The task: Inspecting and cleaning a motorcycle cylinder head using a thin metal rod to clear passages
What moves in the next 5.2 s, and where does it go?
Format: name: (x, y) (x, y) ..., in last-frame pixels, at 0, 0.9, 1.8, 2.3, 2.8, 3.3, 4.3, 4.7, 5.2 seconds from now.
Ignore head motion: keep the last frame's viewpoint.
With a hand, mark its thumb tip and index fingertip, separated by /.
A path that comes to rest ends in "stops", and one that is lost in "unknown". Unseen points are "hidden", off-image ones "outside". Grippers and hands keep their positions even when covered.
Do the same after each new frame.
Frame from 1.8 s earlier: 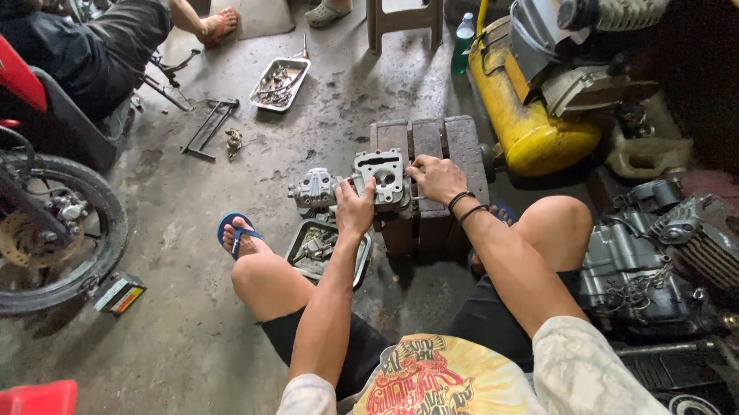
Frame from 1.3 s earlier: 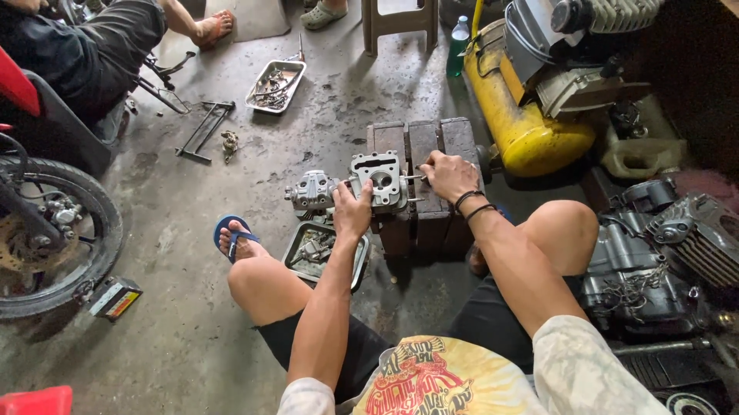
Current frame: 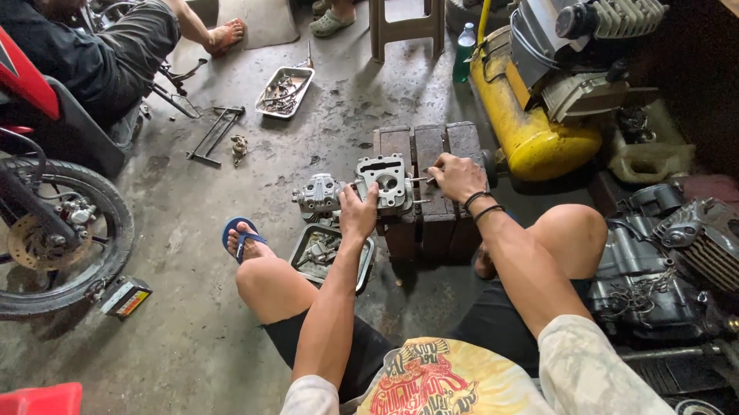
right hand: (432, 170)/(435, 169) (418, 173)/(420, 172) (424, 171)/(427, 169) (423, 179)/(426, 177) (439, 163)/(442, 162) (429, 171)/(425, 165) (434, 182)/(430, 181) (434, 176)/(433, 172) (432, 197)/(428, 195)

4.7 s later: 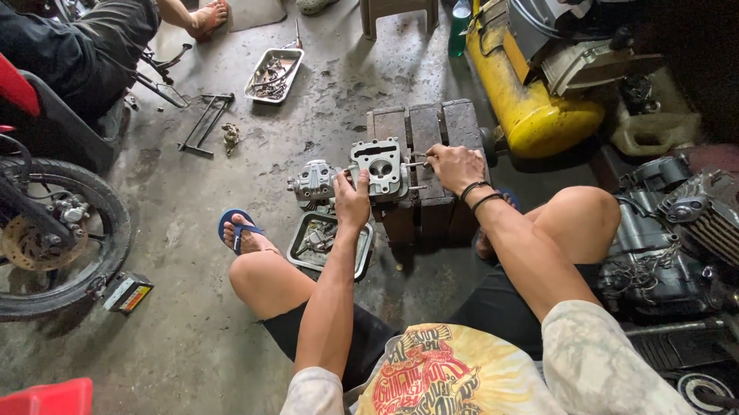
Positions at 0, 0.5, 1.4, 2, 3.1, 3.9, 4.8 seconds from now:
silver motorcycle cylinder head: (379, 169) (380, 170) (380, 170) (380, 170) (381, 165) (365, 165) (363, 166)
thin metal T-handle rod: (423, 161) (434, 160) (428, 163) (434, 162) (457, 177) (445, 166) (443, 159)
left hand: (366, 170)/(353, 174) (365, 170)/(354, 173) (366, 171)/(355, 173) (364, 170)/(354, 173) (410, 180)/(365, 152) (375, 172)/(341, 157) (373, 173)/(341, 158)
right hand: (430, 159)/(429, 155) (428, 181)/(425, 179) (432, 166)/(431, 161) (431, 172)/(430, 168) (469, 164)/(464, 151) (447, 167)/(451, 167) (432, 143)/(430, 145)

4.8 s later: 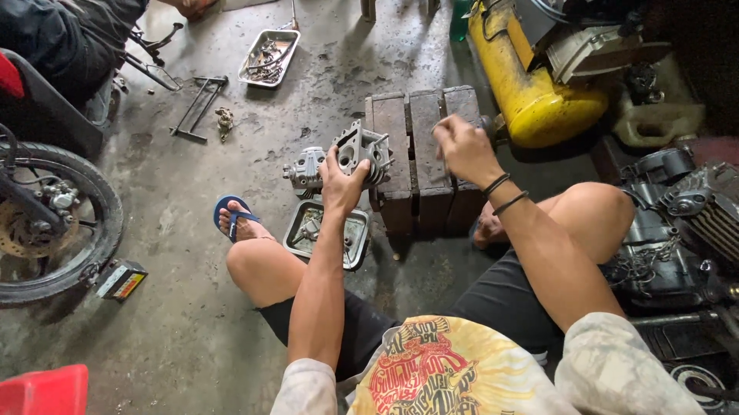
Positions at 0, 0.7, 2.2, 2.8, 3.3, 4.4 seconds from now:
thin metal T-handle rod: (443, 148) (419, 171) (413, 169) (411, 164) stops
right hand: (432, 131)/(430, 133) (410, 167)/(400, 157) (406, 165)/(399, 159) (403, 164)/(397, 156) stops

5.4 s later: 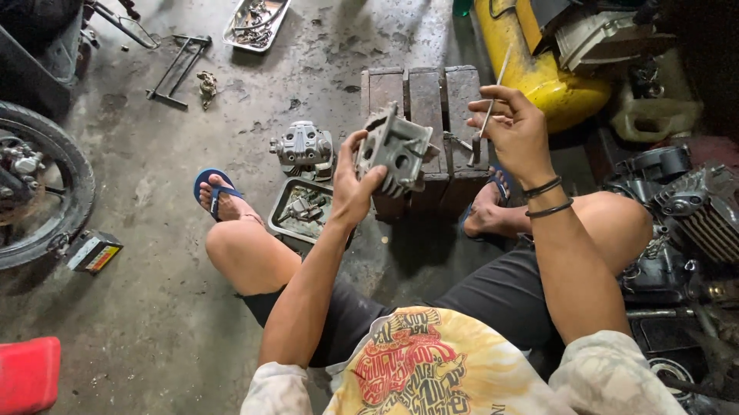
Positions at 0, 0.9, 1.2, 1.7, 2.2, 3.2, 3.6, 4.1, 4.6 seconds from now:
silver motorcycle cylinder head: (395, 151) (372, 142) (370, 144) (374, 144) (370, 143) (358, 137) (369, 142) (377, 144) (380, 145)
thin metal T-handle rod: (490, 110) (495, 109) (492, 115) (482, 119) (479, 121) (514, 115) (461, 125) (427, 133) (416, 134)
left hand: (389, 168)/(366, 131) (356, 158)/(344, 128) (346, 148)/(351, 141) (348, 143)/(365, 149) (329, 158)/(350, 144) (325, 146)/(351, 148) (341, 152)/(349, 141) (351, 151)/(359, 141) (355, 149)/(373, 151)
right hand: (477, 117)/(483, 90) (478, 102)/(479, 87) (477, 99)/(476, 84) (468, 105)/(465, 92) (462, 107)/(463, 94) (509, 95)/(470, 117) (440, 107)/(419, 130) (406, 116)/(406, 122) (387, 129)/(391, 95)

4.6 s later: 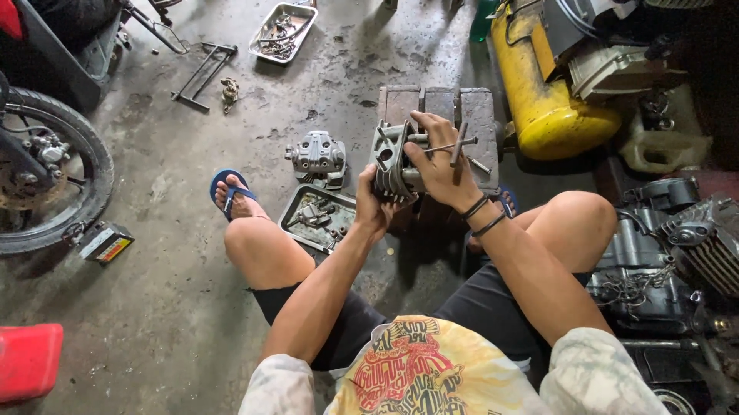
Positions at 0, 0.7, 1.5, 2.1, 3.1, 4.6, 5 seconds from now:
silver motorcycle cylinder head: (396, 159) (384, 153) (388, 155) (387, 155) (393, 155) (417, 150) (417, 155)
thin metal T-handle rod: (433, 150) (410, 133) (414, 142) (408, 148) (407, 152) (500, 92) (454, 125)
left hand: (372, 161)/(389, 164) (359, 155)/(379, 161) (368, 158)/(379, 164) (368, 160)/(377, 164) (373, 159)/(364, 141) (438, 175)/(405, 137) (390, 141)/(381, 119)
right hand: (406, 143)/(412, 112) (456, 134)/(462, 100) (447, 136)/(442, 122) (446, 135)/(448, 141) (444, 155)/(439, 141) (556, 104)/(553, 97) (507, 119)/(504, 112)

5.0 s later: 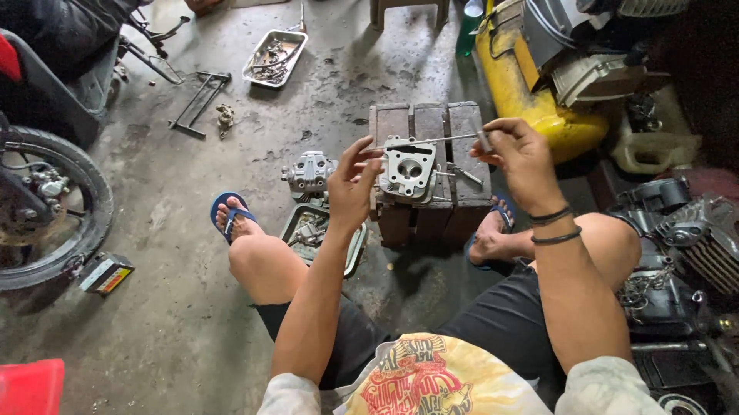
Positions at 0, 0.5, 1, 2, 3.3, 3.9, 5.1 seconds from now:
thin metal T-handle rod: (441, 139) (418, 152) (405, 156) (394, 152) (402, 156) (408, 152) (411, 153)
left hand: (379, 159)/(369, 138) (355, 158)/(358, 156) (330, 153)/(338, 153) (325, 155)/(333, 158) (336, 159)/(340, 155) (343, 158)/(343, 149) (345, 159)/(345, 152)
right hand: (493, 132)/(488, 125) (478, 141)/(471, 136) (458, 157)/(458, 137) (445, 156)/(444, 138) (454, 150)/(452, 139) (457, 148)/(460, 132) (469, 148)/(465, 145)

